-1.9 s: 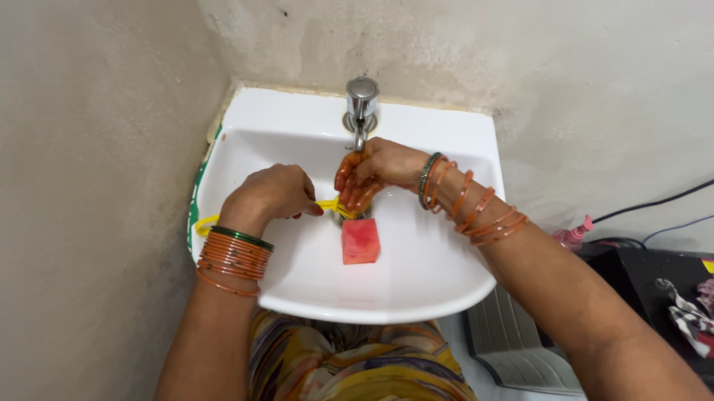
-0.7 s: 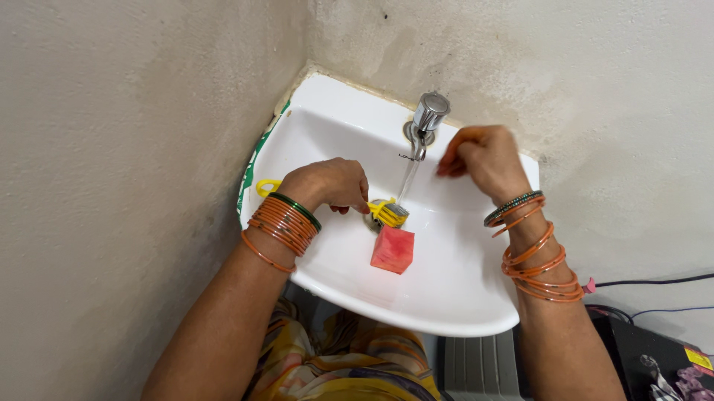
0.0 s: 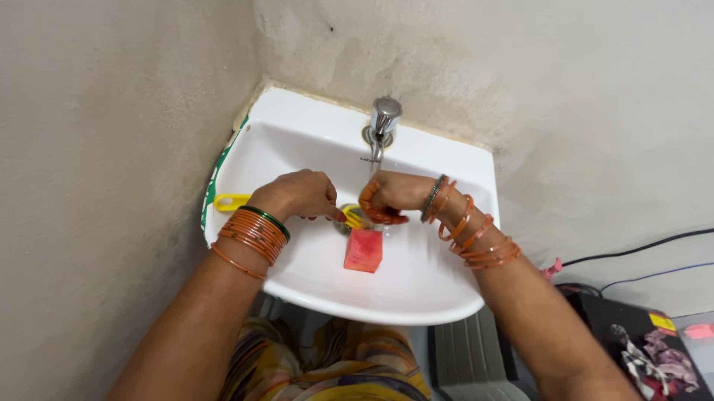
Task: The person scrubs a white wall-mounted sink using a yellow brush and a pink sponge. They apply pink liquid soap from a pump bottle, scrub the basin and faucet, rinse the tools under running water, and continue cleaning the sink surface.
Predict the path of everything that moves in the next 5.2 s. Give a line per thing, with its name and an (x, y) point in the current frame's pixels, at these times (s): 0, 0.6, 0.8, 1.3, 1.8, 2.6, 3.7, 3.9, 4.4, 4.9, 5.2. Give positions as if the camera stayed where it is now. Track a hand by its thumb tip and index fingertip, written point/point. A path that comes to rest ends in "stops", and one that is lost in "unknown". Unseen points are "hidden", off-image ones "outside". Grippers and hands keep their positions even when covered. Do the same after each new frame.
yellow scrub brush: (296, 208) (310, 203) (314, 200) (287, 199) (295, 203) (290, 200) (357, 205) (363, 206) (320, 180) (305, 171) (310, 169)
left hand: (341, 224)/(326, 213) (354, 220)/(335, 207) (359, 216)/(342, 203) (338, 208)/(313, 211) (336, 223)/(326, 205) (327, 216)/(327, 197) (387, 232)/(372, 219) (392, 225)/(385, 215) (346, 200)/(354, 192) (337, 187)/(342, 188) (335, 186)/(342, 190)
right hand: (379, 208)/(384, 215) (427, 139)/(409, 145) (424, 137)/(405, 145) (388, 175)/(379, 186) (379, 182)/(360, 185) (402, 151)/(391, 163) (407, 150)/(397, 157) (404, 155)/(393, 164) (380, 198)/(374, 190) (368, 218)/(356, 187) (375, 222)/(372, 196)

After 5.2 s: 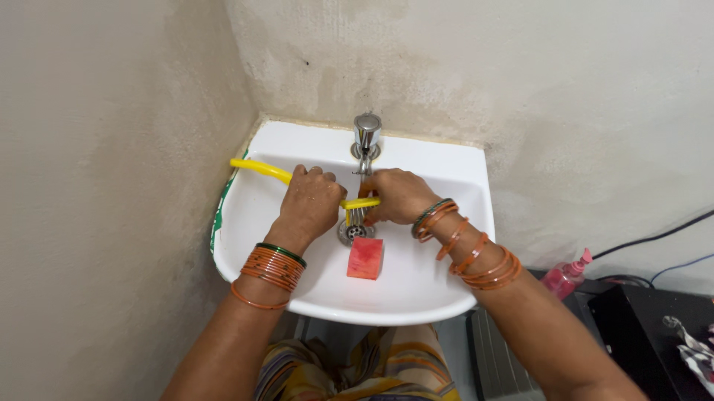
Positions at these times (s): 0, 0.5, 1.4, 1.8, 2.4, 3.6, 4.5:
yellow scrub brush: (307, 185) (325, 209) (320, 159) (381, 179) (419, 193) (337, 184) (352, 193)
left hand: (333, 197)/(340, 200) (363, 214)/(364, 192) (324, 137)/(347, 143) (329, 248)/(316, 230) (355, 218)/(356, 198) (304, 169)/(316, 169) (333, 195)/(338, 190)
right hand: (372, 226)/(368, 202) (390, 195)/(380, 175) (361, 201)/(350, 177) (410, 197)/(415, 192) (438, 198)/(431, 193) (391, 213)/(396, 201) (385, 205)/(384, 192)

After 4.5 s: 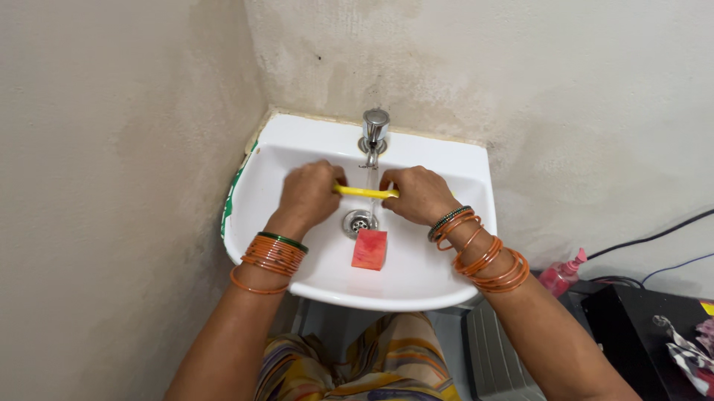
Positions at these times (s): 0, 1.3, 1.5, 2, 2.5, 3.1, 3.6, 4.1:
yellow scrub brush: (355, 192) (398, 197) (378, 205) (349, 198) (251, 175) (266, 175) (224, 171) (228, 174)
left hand: (336, 193)/(341, 188) (360, 224)/(359, 203) (354, 223)/(354, 207) (320, 218)/(322, 215) (283, 190)/(290, 191) (284, 194)/(283, 201) (253, 184)/(258, 191) (254, 185)/(260, 192)
right hand: (386, 204)/(386, 191) (389, 208)/(396, 199) (376, 209)/(385, 210) (409, 152)/(399, 162) (329, 200)/(347, 219) (326, 198)/(357, 204) (287, 161)/(313, 175) (285, 56)/(297, 80)

